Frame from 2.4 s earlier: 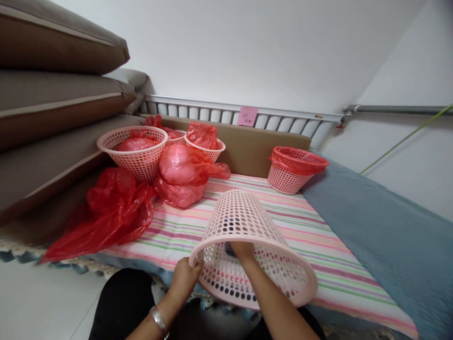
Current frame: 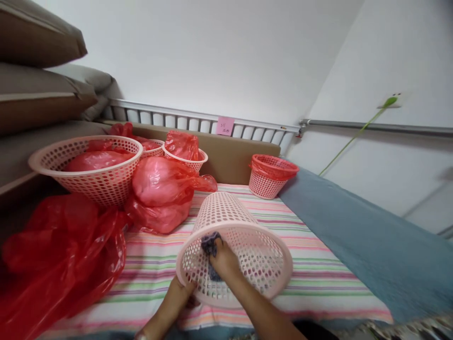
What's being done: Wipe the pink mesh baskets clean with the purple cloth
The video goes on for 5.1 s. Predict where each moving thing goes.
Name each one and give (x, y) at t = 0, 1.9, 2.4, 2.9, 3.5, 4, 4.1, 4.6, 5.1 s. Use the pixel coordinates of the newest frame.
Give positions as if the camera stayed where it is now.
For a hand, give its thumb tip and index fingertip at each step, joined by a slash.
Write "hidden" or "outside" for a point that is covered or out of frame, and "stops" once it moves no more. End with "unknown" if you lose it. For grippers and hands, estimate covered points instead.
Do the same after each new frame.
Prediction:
pink mesh basket: (231, 249) hidden (237, 258) (236, 255) (244, 259) (245, 259) (244, 258) (244, 264) (236, 254)
purple cloth: (211, 252) (212, 293) (216, 255) (216, 258) (222, 274) (223, 257) (221, 263) (218, 304) (216, 251)
right hand: (213, 254)/(214, 242) (216, 297)/(215, 274) (214, 241)/(216, 233) (214, 247)/(216, 236) (223, 264)/(223, 249) (217, 241)/(219, 232) (219, 251)/(221, 239) (224, 311)/(219, 287) (212, 233)/(215, 230)

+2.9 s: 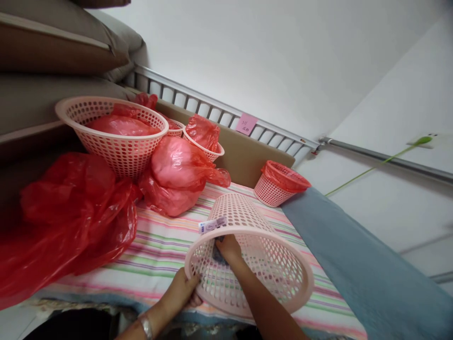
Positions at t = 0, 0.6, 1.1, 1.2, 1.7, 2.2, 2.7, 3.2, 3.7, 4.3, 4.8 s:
pink mesh basket: (245, 253) (253, 258) (253, 259) (250, 257) (252, 263) (247, 253) (245, 257) stops
purple cloth: (218, 250) (222, 267) (224, 250) (222, 256) (217, 293) (219, 244) (209, 283) (216, 258) (220, 247) (214, 278) (220, 246)
left hand: (204, 270)/(203, 284) (207, 271)/(207, 280) (210, 283)/(210, 286) (210, 283)/(208, 283) (212, 277)/(210, 287) (199, 268)/(199, 277) (201, 268)/(199, 277) (201, 268)/(199, 276) (208, 276)/(203, 285) (208, 273)/(206, 285) (201, 271)/(198, 278)
right hand: (219, 240)/(221, 230) (225, 258)/(227, 244) (221, 235)/(224, 226) (222, 245)/(225, 234) (223, 301)/(219, 278) (218, 226)/(220, 224) (213, 289)/(213, 270) (218, 251)/(221, 239) (217, 229)/(221, 224) (219, 284)/(219, 266) (220, 228)/(225, 222)

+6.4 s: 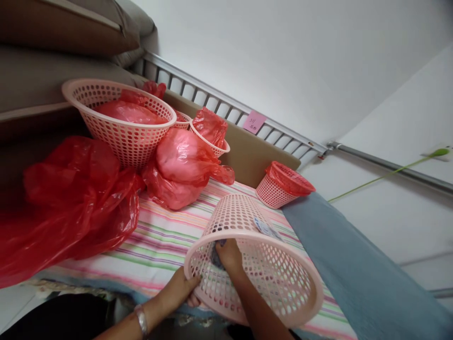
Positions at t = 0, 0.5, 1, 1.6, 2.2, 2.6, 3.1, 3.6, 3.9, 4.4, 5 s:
pink mesh basket: (248, 259) (251, 264) (247, 254) (244, 257) (245, 253) (245, 256) (250, 263) (246, 252) (245, 253) (249, 260) (244, 249)
purple cloth: (217, 254) (209, 281) (219, 243) (202, 292) (218, 240) (217, 246) (211, 269) (217, 239) (215, 243) (205, 285) (215, 237)
left hand: (204, 272)/(202, 286) (206, 268)/(203, 283) (198, 261)/(195, 275) (198, 258)/(196, 268) (197, 256)/(195, 265) (203, 272)/(198, 284) (201, 266)/(199, 275) (198, 260)/(199, 265) (203, 273)/(199, 286) (205, 267)/(200, 281) (200, 262)/(196, 272)
right hand: (219, 243)/(223, 234) (212, 284)/(214, 267) (221, 227)/(221, 223) (206, 301)/(205, 281) (219, 225)/(222, 221) (218, 234)/(223, 228) (212, 272)/(215, 256) (217, 223)/(220, 219) (217, 228)/(220, 223) (208, 291)/(209, 272) (217, 222)/(219, 220)

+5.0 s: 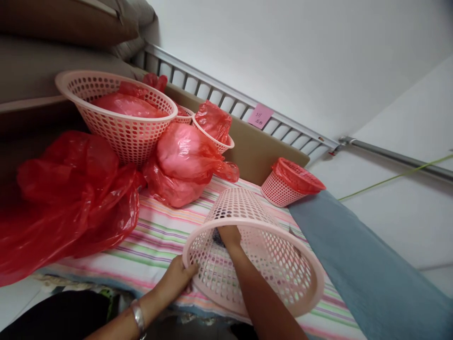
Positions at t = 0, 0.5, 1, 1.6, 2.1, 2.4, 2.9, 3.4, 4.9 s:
pink mesh basket: (248, 250) (249, 254) (255, 257) (251, 251) (255, 259) (255, 257) (250, 253) (251, 260) (249, 257)
purple cloth: (218, 236) (213, 259) (220, 252) (220, 240) (211, 282) (218, 246) (220, 238) (208, 284) (201, 280)
left hand: (202, 263)/(198, 273) (205, 267)/(202, 286) (207, 265)/(204, 274) (206, 270)/(203, 285) (205, 265)/(203, 280) (203, 263)/(203, 271) (203, 266)/(199, 283) (205, 265)/(201, 279) (201, 259)/(204, 269)
right hand: (220, 221)/(222, 218) (215, 262)/(218, 249) (222, 238)/(224, 230) (221, 226)/(225, 221) (213, 288)/(215, 271) (221, 232)/(225, 225) (223, 224)/(225, 219) (210, 291)/(211, 274) (203, 284)/(205, 266)

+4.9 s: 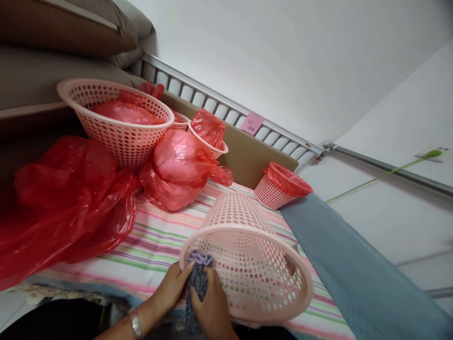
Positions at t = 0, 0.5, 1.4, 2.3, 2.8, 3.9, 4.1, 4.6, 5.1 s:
purple cloth: (197, 281) (212, 251) (213, 249) (200, 279) (202, 268) (214, 247) (208, 261) (215, 249) (218, 246)
left hand: (196, 260)/(199, 270) (200, 263)/(197, 277) (198, 265)/(194, 276) (197, 260)/(195, 273) (197, 259)/(196, 273) (196, 261)/(194, 276) (197, 262)/(195, 274) (197, 262)/(195, 273) (205, 276)/(203, 288)
right hand: (198, 285)/(201, 268) (213, 242)/(218, 233) (215, 245)/(220, 237) (201, 284)/(204, 269) (204, 270)/(208, 256) (216, 237)/(221, 230) (208, 265)/(212, 253) (216, 241)/(220, 233) (219, 230)/(222, 224)

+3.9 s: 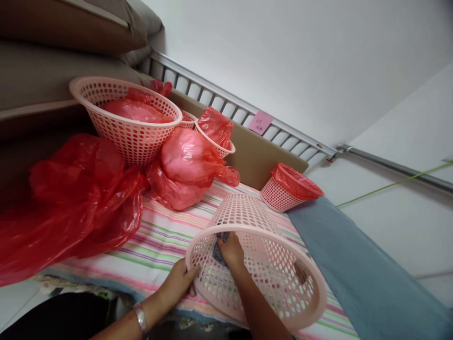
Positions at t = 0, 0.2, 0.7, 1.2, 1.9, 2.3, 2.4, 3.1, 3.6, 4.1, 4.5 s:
pink mesh basket: (251, 259) (251, 261) (253, 262) (257, 261) (237, 239) (240, 240) (240, 239) (237, 241) (242, 242) (245, 245) (244, 247)
purple cloth: (219, 248) (213, 263) (220, 251) (224, 247) (199, 262) (213, 234) (214, 232) (201, 276) (213, 238) (215, 238) (206, 283)
left hand: (202, 262)/(200, 277) (203, 263)/(201, 275) (203, 264)/(201, 274) (211, 278)/(208, 290) (197, 254)/(193, 269) (196, 255)/(194, 271) (195, 255)/(194, 270) (196, 253)/(192, 269) (196, 255)/(191, 267) (205, 271)/(203, 282) (205, 274)/(202, 283)
right hand: (221, 238)/(227, 232) (214, 267)/(218, 254) (222, 243)/(226, 235) (225, 231)/(228, 225) (201, 264)/(204, 251) (214, 225)/(219, 220) (215, 220)/(220, 217) (203, 282)/(204, 265) (215, 224)/(220, 217) (218, 223)/(220, 219) (208, 284)/(210, 270)

